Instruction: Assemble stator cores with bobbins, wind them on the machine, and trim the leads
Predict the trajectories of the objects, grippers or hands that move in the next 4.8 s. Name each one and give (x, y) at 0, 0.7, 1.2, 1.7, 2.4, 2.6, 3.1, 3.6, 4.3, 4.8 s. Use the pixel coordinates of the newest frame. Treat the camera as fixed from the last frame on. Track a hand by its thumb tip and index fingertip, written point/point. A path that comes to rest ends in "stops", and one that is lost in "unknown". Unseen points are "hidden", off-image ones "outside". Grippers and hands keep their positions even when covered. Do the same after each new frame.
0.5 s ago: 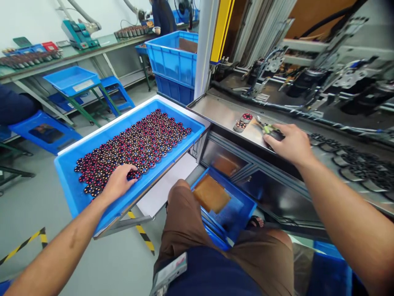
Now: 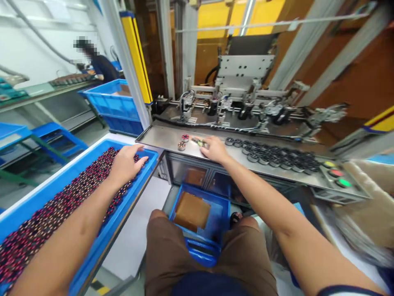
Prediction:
stator with copper windings: (182, 146) (176, 147) (191, 204) (201, 219) (209, 218) (213, 220) (207, 221) (212, 224) (209, 232) (210, 232)
left hand: (148, 159)/(146, 149) (186, 152)/(174, 134) (199, 214)/(188, 201) (212, 228)/(196, 206) (218, 230)/(206, 198) (220, 233)/(214, 202) (221, 235)/(210, 199) (223, 238)/(220, 208) (221, 239)/(221, 219) (219, 239)/(222, 220)
right hand: (201, 148)/(200, 141) (201, 144)/(202, 139) (217, 211)/(210, 213) (244, 248)/(236, 248) (245, 236)/(231, 237) (238, 227)/(238, 236) (237, 254)/(238, 254) (241, 230)/(246, 238) (238, 227)/(236, 233) (235, 229)/(238, 233)

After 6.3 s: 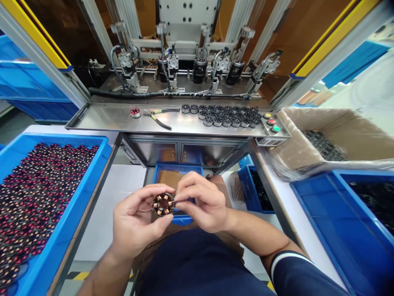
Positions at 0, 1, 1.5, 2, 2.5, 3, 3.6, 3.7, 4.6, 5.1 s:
stator with copper windings: (163, 205) (162, 203) (173, 206) (176, 207) (176, 196) (176, 198) (175, 197) (177, 200) (181, 201) (180, 201)
left hand: (172, 212)/(166, 191) (173, 209)/(166, 189) (181, 219)/(180, 194) (187, 216)/(170, 198) (169, 209)/(175, 190) (159, 217)/(159, 209) (180, 212)/(171, 194) (182, 212)/(168, 193) (177, 205)/(180, 192) (178, 206)/(178, 190)
right hand: (178, 208)/(175, 204) (182, 217)/(180, 204) (185, 226)/(179, 218) (197, 210)/(191, 209) (192, 197)/(188, 199) (188, 190)/(188, 198) (192, 194)/(191, 202) (190, 190)/(191, 201) (196, 214)/(193, 207) (194, 212)/(192, 205)

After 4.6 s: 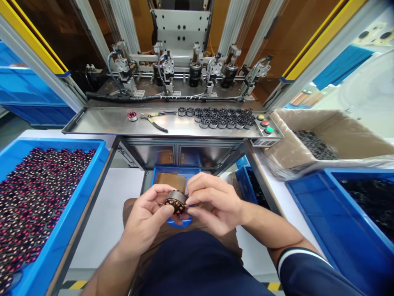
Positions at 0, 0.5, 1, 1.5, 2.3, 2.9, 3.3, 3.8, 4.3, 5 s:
stator with copper windings: (176, 202) (176, 202) (178, 206) (182, 211) (184, 203) (188, 201) (183, 190) (172, 184) (177, 191) (176, 193)
left hand: (173, 206)/(176, 193) (174, 207)/(173, 191) (163, 195)/(189, 210) (156, 200)/(179, 191) (177, 196)/(196, 201) (182, 189)/(199, 195) (185, 201)/(179, 181) (177, 200)/(167, 183) (181, 209)/(172, 188) (179, 204)/(175, 183)
right hand: (190, 213)/(187, 207) (188, 212)/(186, 205) (190, 205)/(190, 206) (194, 202)/(194, 205) (200, 200)/(199, 200) (201, 196)/(200, 196) (197, 181)/(198, 189) (182, 202)/(186, 210) (193, 191)/(174, 200) (189, 231)/(193, 205)

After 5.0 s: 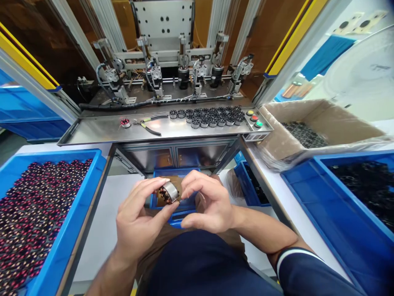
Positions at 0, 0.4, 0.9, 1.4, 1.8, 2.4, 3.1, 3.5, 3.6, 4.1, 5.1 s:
stator with copper windings: (168, 193) (167, 197) (165, 199) (158, 214) (120, 201) (117, 206) (147, 191) (149, 191) (148, 192) (149, 197) (154, 200)
green and black wire cutters: (147, 123) (147, 123) (147, 123) (147, 123) (143, 123) (164, 142) (179, 209) (179, 209) (179, 206) (176, 212) (174, 209)
left hand: (173, 203)/(166, 183) (172, 208)/(167, 186) (170, 209)/(168, 191) (157, 223)/(157, 206) (121, 208)/(112, 195) (111, 205)/(112, 197) (152, 197)/(144, 180) (153, 197)/(146, 180) (151, 198)/(144, 181) (142, 199)/(142, 192) (148, 206)/(148, 198)
right hand: (178, 226)/(182, 202) (181, 199)/(187, 201) (191, 201)/(194, 190) (177, 186)/(183, 190) (142, 135)/(142, 116) (165, 148)/(157, 145) (184, 223)/(166, 196) (184, 217)/(166, 196) (185, 216)/(166, 194) (184, 222)/(163, 196) (182, 218)/(161, 194)

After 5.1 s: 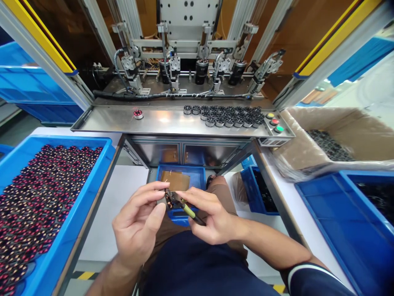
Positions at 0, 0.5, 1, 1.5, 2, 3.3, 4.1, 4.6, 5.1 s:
stator with copper windings: (169, 199) (163, 194) (165, 194) (165, 195) (164, 192) (23, 273) hidden hidden hidden
stator with red windings: (138, 113) (138, 113) (138, 113) (138, 113) (138, 113) (138, 113) (138, 113) (140, 113) (129, 141)
green and black wire cutters: (187, 210) (199, 199) (201, 217) (196, 215) (197, 208) (163, 119) (159, 119) (160, 117) (160, 109)
left hand: (162, 204)/(163, 196) (167, 203)/(150, 184) (165, 203)/(161, 190) (165, 206)/(158, 188) (162, 201)/(154, 186) (40, 272)/(16, 258) (55, 194)/(34, 181) (138, 108)/(138, 105) (139, 146)/(126, 129)
right hand: (193, 220)/(176, 193) (203, 213)/(188, 190) (213, 243)/(185, 204) (208, 241)/(183, 203) (204, 227)/(183, 199) (163, 125)/(164, 118) (162, 123)/(162, 119) (160, 121)/(162, 116) (154, 119)/(155, 112)

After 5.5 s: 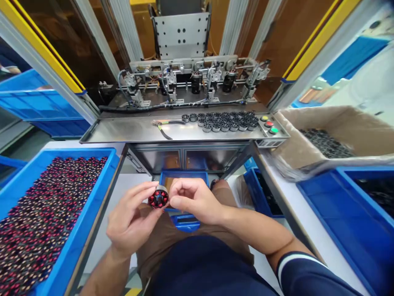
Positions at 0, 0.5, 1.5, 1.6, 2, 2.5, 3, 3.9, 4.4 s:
stator with red windings: (159, 197) (168, 205) (174, 204) (171, 202) (174, 202) (172, 201) (171, 208) stops
left hand: (162, 203)/(155, 190) (175, 211)/(168, 194) (180, 215)/(171, 187) (177, 213)/(162, 182) (176, 212)/(173, 194) (184, 216)/(174, 189) (180, 212)/(170, 195) (176, 210)/(167, 193) (177, 212)/(170, 195)
right hand: (169, 207)/(174, 203) (204, 231)/(197, 226) (182, 209)/(190, 213) (184, 214)/(192, 218) (188, 221)/(194, 202) (185, 209)/(192, 212) (180, 213)/(186, 207) (182, 193)/(189, 195) (183, 188)/(185, 194)

